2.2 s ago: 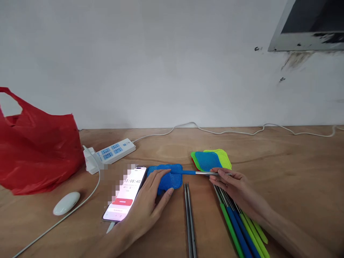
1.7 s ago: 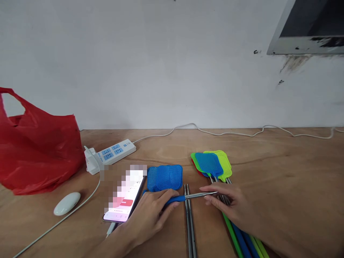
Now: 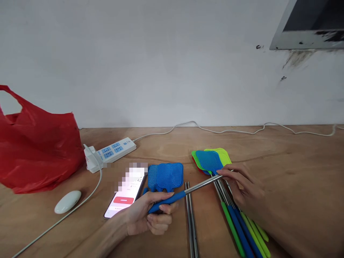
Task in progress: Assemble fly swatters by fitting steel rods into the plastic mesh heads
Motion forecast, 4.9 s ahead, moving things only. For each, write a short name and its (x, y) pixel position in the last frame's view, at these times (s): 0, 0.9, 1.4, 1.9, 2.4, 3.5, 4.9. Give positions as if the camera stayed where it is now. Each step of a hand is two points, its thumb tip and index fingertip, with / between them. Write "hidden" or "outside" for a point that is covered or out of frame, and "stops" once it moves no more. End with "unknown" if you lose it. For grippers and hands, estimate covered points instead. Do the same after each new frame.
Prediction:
steel telescopic rod: (204, 183) (208, 161) (207, 160) (203, 167) (197, 191) (197, 195) (196, 219)
blue swatter handle grip: (168, 201) (166, 196) (158, 200) (152, 226) (153, 231) stops
left hand: (172, 195)/(159, 211) (174, 184)/(170, 204) (173, 195)/(177, 180) (162, 196)/(159, 199) (174, 198)/(173, 203) (181, 202)/(179, 205) (177, 225)/(171, 233)
right hand: (228, 175)/(216, 173) (234, 166)/(228, 161) (228, 166)/(223, 161) (225, 169)/(219, 165) (213, 180)/(207, 182) (211, 197)/(211, 205) (218, 216)/(229, 235)

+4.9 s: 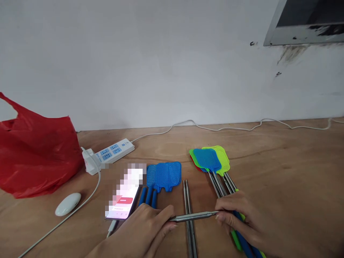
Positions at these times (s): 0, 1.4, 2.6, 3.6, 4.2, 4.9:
blue mesh swatter head: (206, 158) (206, 158) (206, 159) (210, 144) (221, 150) (220, 160)
steel telescopic rod: hidden hidden (218, 182) (227, 184) (214, 181) (192, 181)
blue swatter handle grip: (243, 242) (243, 242) (236, 228) (245, 227) (204, 223) (169, 195)
left hand: (175, 222)/(170, 230) (174, 198)/(172, 205) (169, 191)/(172, 193) (156, 178)/(160, 175) (163, 182)/(167, 184) (174, 197)/(176, 199)
right hand: (214, 212)/(225, 230) (209, 170)/(218, 180) (216, 180)/(217, 179) (216, 170)/(219, 164) (216, 164)/(214, 168) (205, 186)/(203, 189)

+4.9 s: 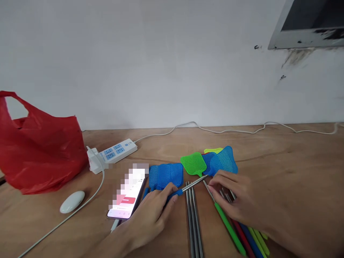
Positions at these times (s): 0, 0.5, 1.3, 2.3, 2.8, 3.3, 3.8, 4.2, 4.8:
blue mesh swatter head: (224, 163) (238, 175) (261, 174) (269, 165) (236, 158) (192, 164) (187, 175) (183, 197) (155, 187)
steel telescopic rod: (194, 183) (196, 201) (196, 203) (219, 185) (217, 219) (243, 220) (243, 228) (249, 240) (248, 235)
blue swatter handle grip: (172, 196) (173, 209) (146, 218) (156, 222) (160, 200) (164, 212) (161, 215) stops
left hand: (176, 198)/(178, 200) (176, 212)/(176, 214) (148, 223)/(151, 218) (158, 222)/(161, 227) (163, 196)/(150, 215) (165, 198)/(157, 213) (160, 194)/(159, 198) (166, 198)/(168, 186) (144, 180)/(145, 181)
right hand: (207, 188)/(206, 191) (205, 197)/(212, 197) (237, 187)/(234, 195) (236, 184)/(224, 189) (233, 195)/(216, 196) (231, 192)/(215, 194) (213, 198)/(209, 189) (204, 213)/(207, 227) (221, 206)/(228, 223)

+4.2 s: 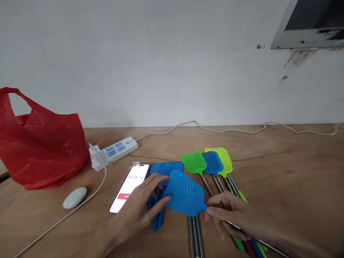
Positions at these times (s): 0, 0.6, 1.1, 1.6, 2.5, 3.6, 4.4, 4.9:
blue mesh swatter head: (184, 193) (157, 184) (165, 177) (172, 175) stops
steel telescopic rod: (248, 236) (248, 230) (233, 216) (237, 206) (217, 201) (213, 212) (198, 215) (198, 215)
blue swatter handle grip: (161, 214) (161, 214) (161, 214) (161, 214) (153, 216) (151, 226) stops
green mesh swatter head: (194, 162) (194, 162) (194, 162) (194, 162) (194, 162) (194, 162) (194, 162) (193, 150)
steel telescopic rod: (207, 186) (207, 186) (207, 186) (207, 186) (207, 186) (207, 186) (207, 186) (213, 178)
green swatter handle grip: (238, 242) (238, 242) (238, 242) (238, 242) (238, 242) (238, 242) (229, 226) (240, 215)
left hand: (167, 195)/(169, 184) (146, 177)/(146, 178) (165, 158)/(166, 162) (170, 184)/(171, 170) (163, 199)/(173, 172) (168, 196)/(178, 178) (169, 216)/(183, 212) (172, 208)/(182, 205)
right hand: (204, 209)/(207, 223) (221, 203)/(227, 220) (207, 197)/(210, 211) (212, 164)/(213, 178) (210, 168)/(209, 176) (208, 187)/(214, 191) (208, 191)/(215, 194) (211, 179)/(216, 184)

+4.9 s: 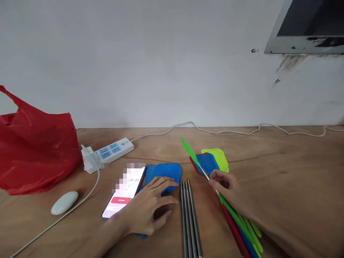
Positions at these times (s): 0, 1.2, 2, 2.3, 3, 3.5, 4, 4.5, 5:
green mesh swatter head: (190, 151) (233, 163) (213, 169) (218, 177) (243, 185) (230, 195) (235, 200) (258, 167) (221, 161)
steel telescopic rod: (209, 180) (199, 182) (187, 193) (181, 205) (183, 208) (186, 215) (190, 217) (210, 194) (218, 219)
green swatter handle grip: (236, 219) (171, 198) (166, 203) (162, 216) (134, 216) (163, 219) (172, 220) (149, 210) (147, 194)
left hand: (168, 211)/(178, 208) (177, 201)/(176, 197) (168, 205)/(166, 210) (172, 216)/(169, 223) (144, 218)/(137, 226) (169, 222)/(163, 230) (175, 223)/(172, 226) (150, 211)/(153, 215) (151, 189)/(145, 198)
right hand: (208, 180)/(213, 185) (211, 178)/(200, 175) (200, 191)/(197, 189) (192, 199)/(196, 201) (223, 199)/(221, 203) (204, 211)/(204, 218) (203, 214)/(199, 216) (235, 185)/(221, 187) (220, 189)/(211, 190)

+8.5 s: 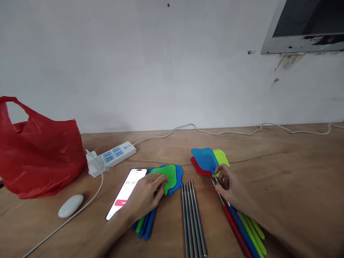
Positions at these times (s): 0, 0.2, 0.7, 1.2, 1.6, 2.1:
blue fly swatter: (222, 188) (226, 188) (229, 193) (208, 189) (201, 186) (192, 182)
left hand: (163, 183)/(167, 185) (163, 183)/(167, 186) (163, 184)/(168, 187) (172, 193)/(173, 196) (182, 208)/(181, 207) (175, 195)/(172, 204)
right hand: (218, 184)/(216, 176) (218, 176)/(219, 169) (215, 172)/(216, 183) (216, 172)/(212, 173) (213, 178)/(210, 178) (222, 169)/(220, 169)

